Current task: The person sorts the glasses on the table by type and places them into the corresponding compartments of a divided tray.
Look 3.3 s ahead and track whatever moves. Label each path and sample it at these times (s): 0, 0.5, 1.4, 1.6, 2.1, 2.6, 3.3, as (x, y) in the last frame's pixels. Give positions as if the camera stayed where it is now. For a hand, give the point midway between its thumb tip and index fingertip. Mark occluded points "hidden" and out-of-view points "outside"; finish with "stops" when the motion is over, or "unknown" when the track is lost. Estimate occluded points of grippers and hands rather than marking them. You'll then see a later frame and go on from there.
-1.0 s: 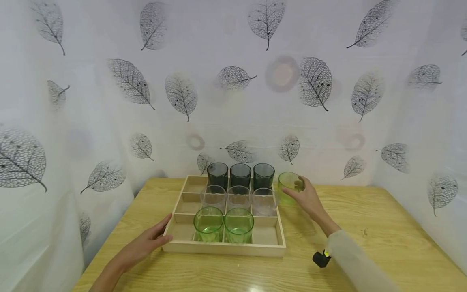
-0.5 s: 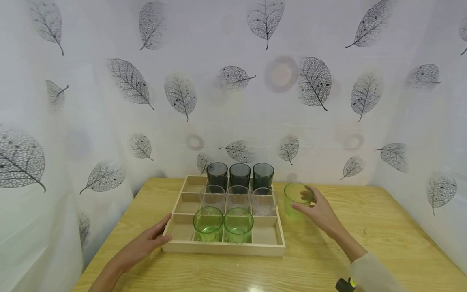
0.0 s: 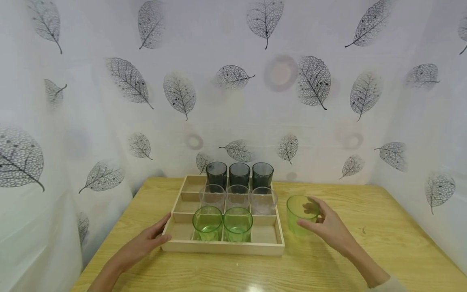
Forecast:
green glass: (301, 214) (306, 228) (286, 230) (281, 227) (275, 219) (271, 218) (268, 225)
right hand: (303, 207) (306, 222) (286, 224) (280, 220) (275, 212) (270, 213) (268, 224)

